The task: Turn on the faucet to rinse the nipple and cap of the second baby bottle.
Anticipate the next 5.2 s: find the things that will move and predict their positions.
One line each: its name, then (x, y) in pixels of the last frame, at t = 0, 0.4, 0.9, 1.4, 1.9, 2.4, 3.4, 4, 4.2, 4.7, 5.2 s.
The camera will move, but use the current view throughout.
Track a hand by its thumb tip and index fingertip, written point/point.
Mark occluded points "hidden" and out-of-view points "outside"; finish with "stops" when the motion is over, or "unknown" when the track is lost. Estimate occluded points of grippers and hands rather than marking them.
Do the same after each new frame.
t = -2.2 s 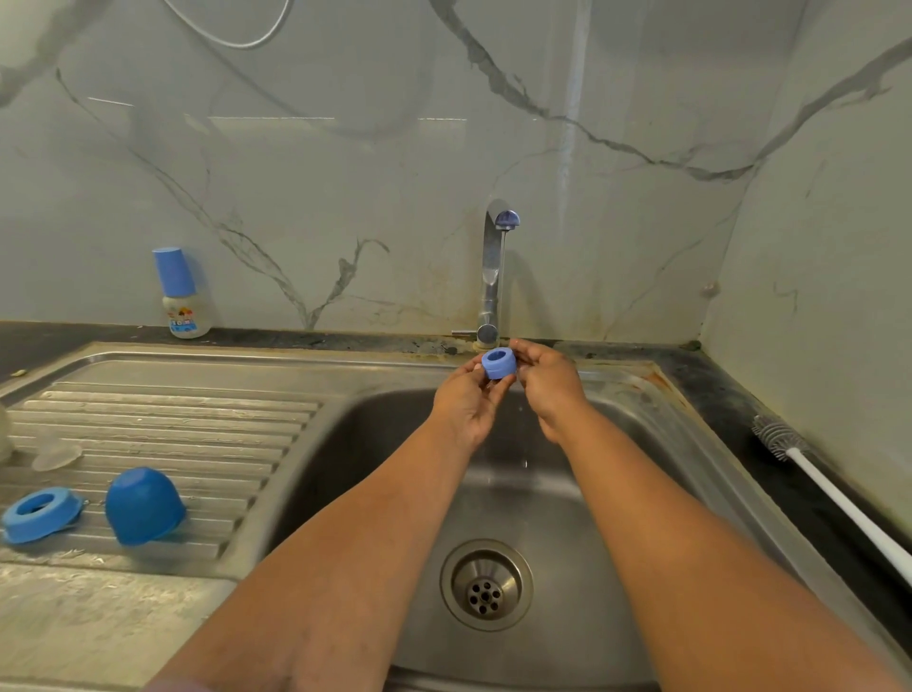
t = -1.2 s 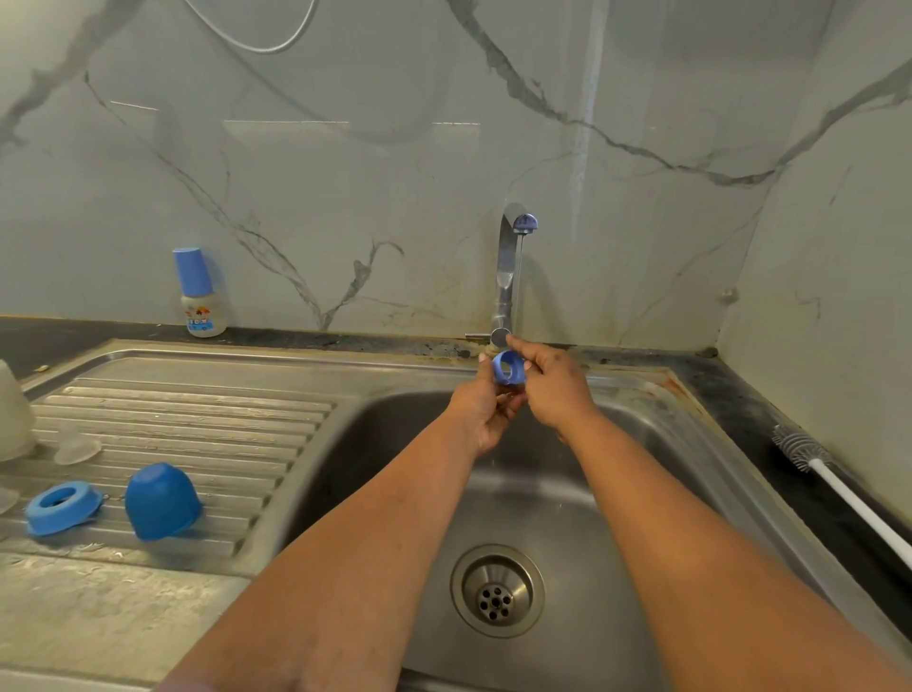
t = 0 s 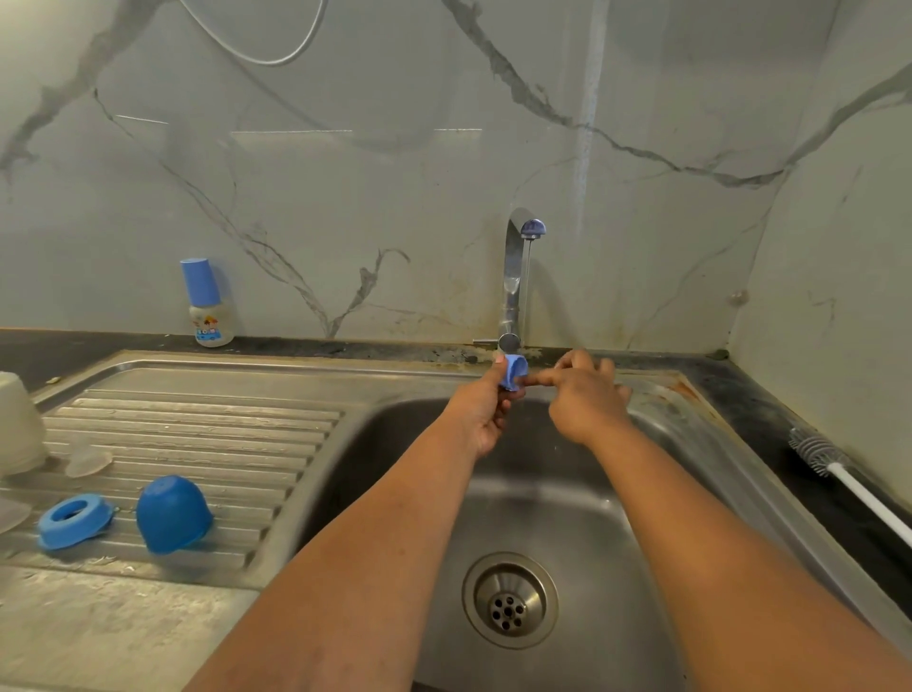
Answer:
periwinkle bottle screw ring: (514, 372) (507, 367) (510, 375) (518, 373) (512, 380) (504, 379) (515, 380) (534, 373) (528, 371) (512, 377) (514, 381)
left hand: (499, 354)/(520, 378) (490, 351)/(520, 378) (487, 366)/(518, 376) (505, 360)/(524, 369) (496, 363)/(513, 374) (499, 362)/(509, 365) (493, 372)/(520, 385) (521, 387)/(534, 390) (510, 378)/(527, 384) (506, 371)/(512, 371) (500, 362)/(521, 383)
right hand: (565, 398)/(518, 371) (526, 388)/(502, 370) (527, 390)/(511, 373) (560, 393)/(520, 365) (545, 400)/(513, 379) (519, 389)/(513, 378) (525, 390)/(516, 357) (524, 387)/(541, 328) (523, 378)/(536, 340) (506, 387)/(522, 378) (535, 388)/(529, 365)

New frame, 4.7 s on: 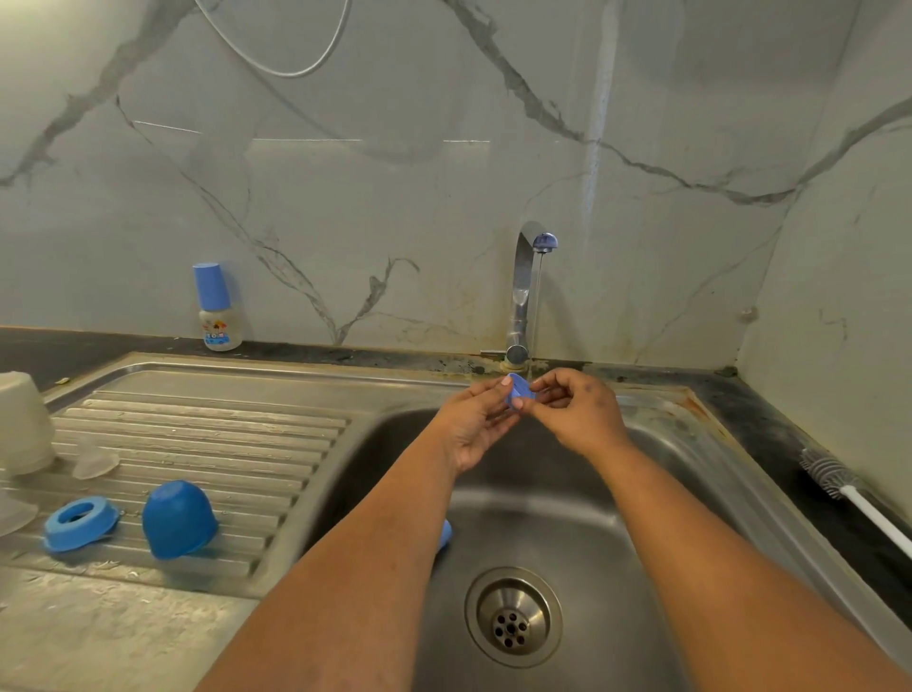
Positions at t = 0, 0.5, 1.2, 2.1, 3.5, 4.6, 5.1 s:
periwinkle bottle screw ring: (520, 390) (522, 394) (525, 377) (526, 369) (506, 478) (559, 518) (463, 521)
left hand: (515, 384)/(520, 384) (508, 374)/(529, 396) (515, 370)/(518, 370) (518, 366)/(517, 369) (510, 489)/(513, 477) (477, 577)/(484, 519) (350, 503)/(346, 465)
right hand: (514, 400)/(530, 391) (543, 401)/(537, 378) (542, 372)/(535, 383) (546, 390)/(531, 365) (488, 507)/(492, 451) (542, 550)/(544, 512) (434, 567)/(435, 493)

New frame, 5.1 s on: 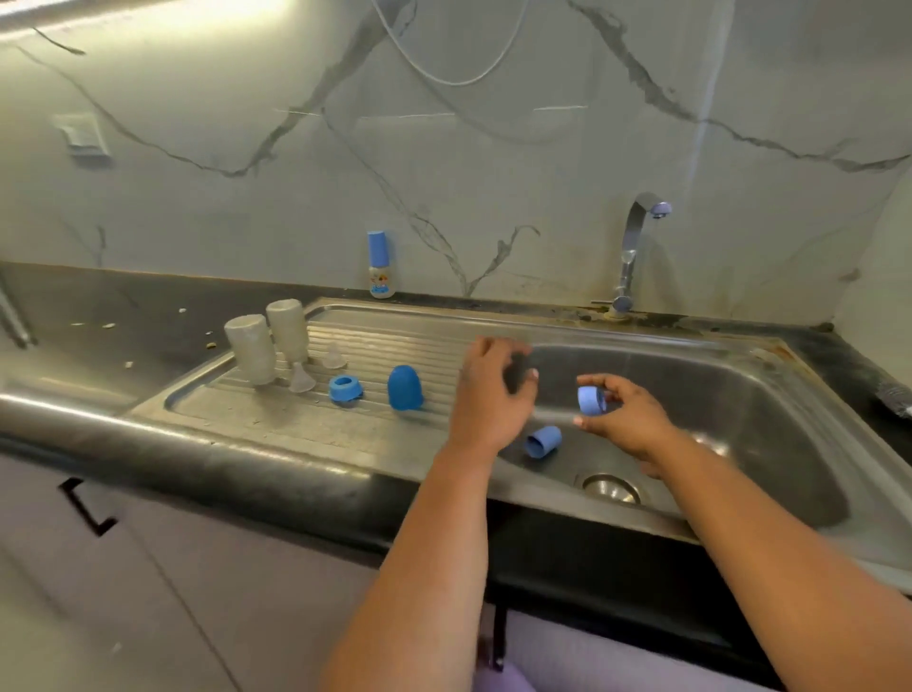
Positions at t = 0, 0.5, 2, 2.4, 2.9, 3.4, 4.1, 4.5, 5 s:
periwinkle bottle screw ring: (591, 401) (408, 325) (377, 364) stops
light blue cylindrical bottle cap: (543, 442) (543, 442) (543, 442) (543, 442) (600, 372) (629, 328) (612, 325) (641, 330) (628, 329)
left hand: (531, 370)/(528, 349) (305, 376)/(301, 365) (511, 360)/(511, 356) (530, 337)/(534, 354) (560, 357)/(542, 356) (618, 332)/(612, 334) (606, 319)/(609, 319) (631, 325)/(637, 325) (617, 321)/(622, 321)
right hand: (574, 424)/(572, 382) (402, 344)/(407, 318) (578, 399)/(572, 394) (569, 419)/(547, 410) (590, 365)/(606, 365) (641, 320)/(645, 323) (639, 334)/(621, 294) (633, 346)/(632, 325) (632, 340)/(622, 311)

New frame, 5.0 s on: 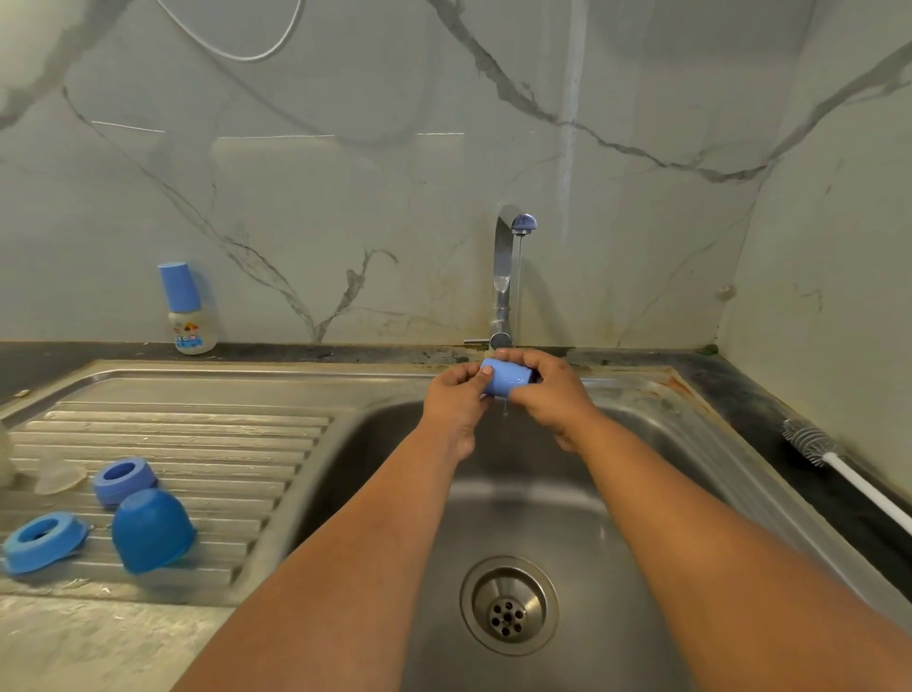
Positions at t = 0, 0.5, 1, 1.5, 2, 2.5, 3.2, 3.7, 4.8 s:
light blue cylindrical bottle cap: (506, 378) (507, 370) (514, 378) (503, 369) (508, 381) (508, 375) (512, 375) (499, 385) (505, 427)
left hand: (491, 371)/(497, 371) (489, 366)/(495, 370) (498, 383)/(517, 391) (492, 376)/(502, 375) (504, 374)/(500, 365) (501, 378)/(503, 354) (496, 367)/(508, 375) (487, 376)/(501, 384) (483, 397)/(494, 407)
right hand: (512, 394)/(496, 357) (501, 384)/(499, 352) (508, 367)/(513, 348) (505, 378)/(514, 338) (516, 379)/(532, 384) (512, 376)/(518, 355) (520, 411)/(501, 378) (528, 420)/(495, 379) (506, 400)/(512, 395)

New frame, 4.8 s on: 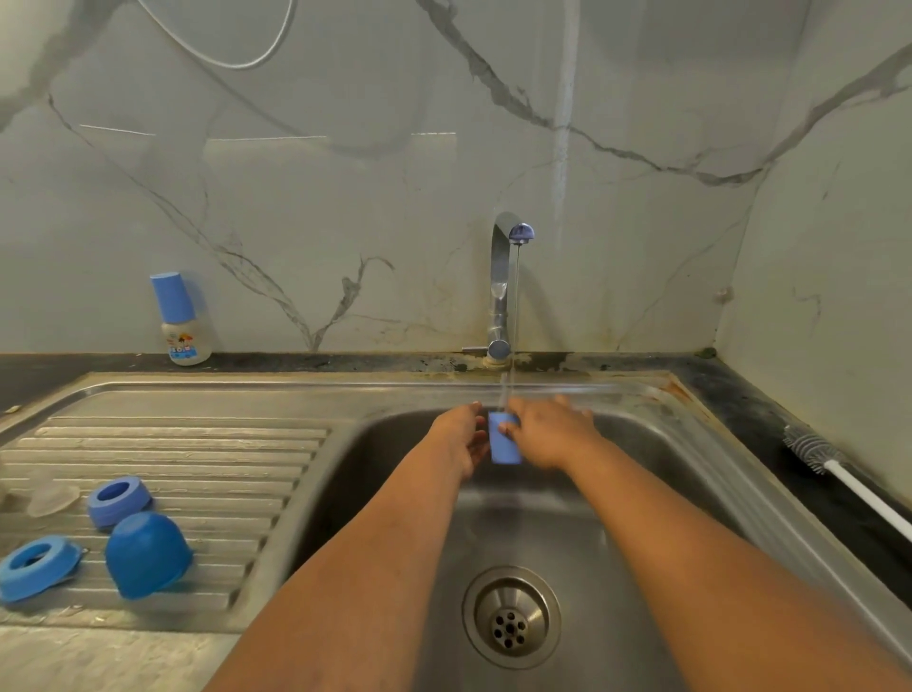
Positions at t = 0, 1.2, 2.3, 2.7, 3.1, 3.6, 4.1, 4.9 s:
light blue cylindrical bottle cap: (504, 437) (501, 397) (502, 380) (491, 391) (523, 372) (524, 375) (515, 392) (519, 382)
left hand: (482, 406)/(494, 415) (484, 388)/(493, 397) (480, 376)/(492, 386) (471, 385)/(497, 406) (469, 403)/(483, 419) (479, 400)/(491, 410) (473, 384)/(494, 404) (477, 395)/(485, 400)
right hand: (505, 410)/(511, 404) (540, 426)/(501, 390) (521, 398)/(506, 374) (489, 391)/(492, 376) (517, 370)/(548, 331) (520, 387)/(533, 371) (513, 399)/(522, 371) (515, 383)/(532, 361)

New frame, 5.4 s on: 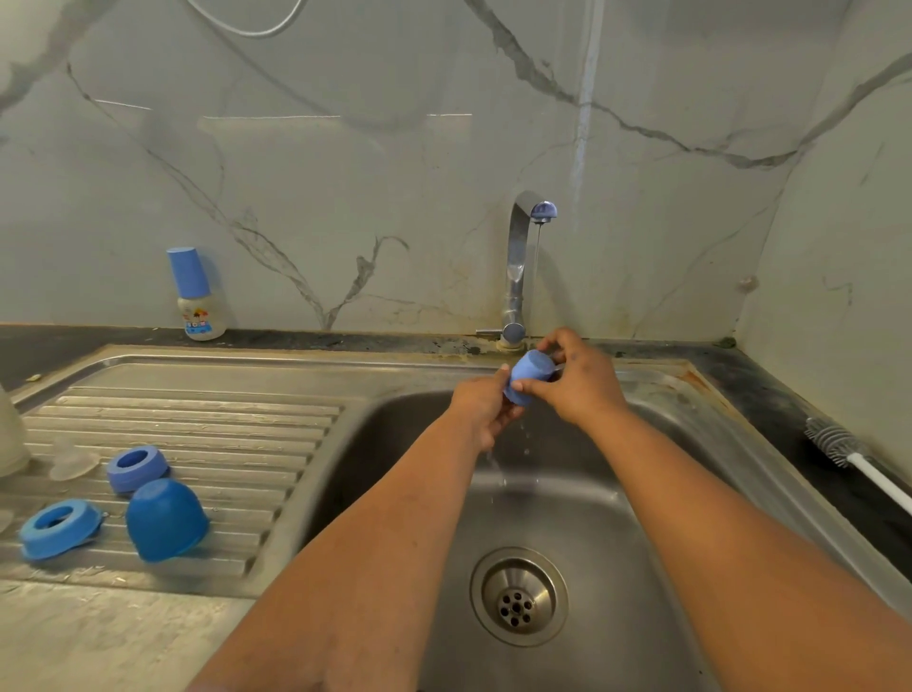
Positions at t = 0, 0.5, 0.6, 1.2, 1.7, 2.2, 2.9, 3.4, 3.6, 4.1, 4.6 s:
light blue cylindrical bottle cap: (529, 377) (523, 373) (526, 379) (582, 390) (517, 455) (462, 422) (468, 421) (526, 428) (551, 549) (410, 471) (213, 453)
left hand: (506, 366)/(519, 381) (509, 376)/(522, 383) (508, 372)/(517, 383) (457, 468)/(475, 451) (519, 524)/(493, 434) (467, 425)/(443, 416) (474, 428)/(452, 419) (506, 478)/(462, 418) (439, 539)/(447, 494) (334, 514)/(342, 487) (1, 530)/outside
right hand: (516, 386)/(540, 352) (509, 372)/(517, 334) (518, 377)/(525, 348) (587, 408)/(599, 373) (515, 456)/(526, 431) (561, 315)/(531, 301) (563, 348)/(541, 305) (522, 421)/(530, 382) (531, 520)/(536, 474) (401, 480)/(429, 416) (214, 465)/(213, 419)

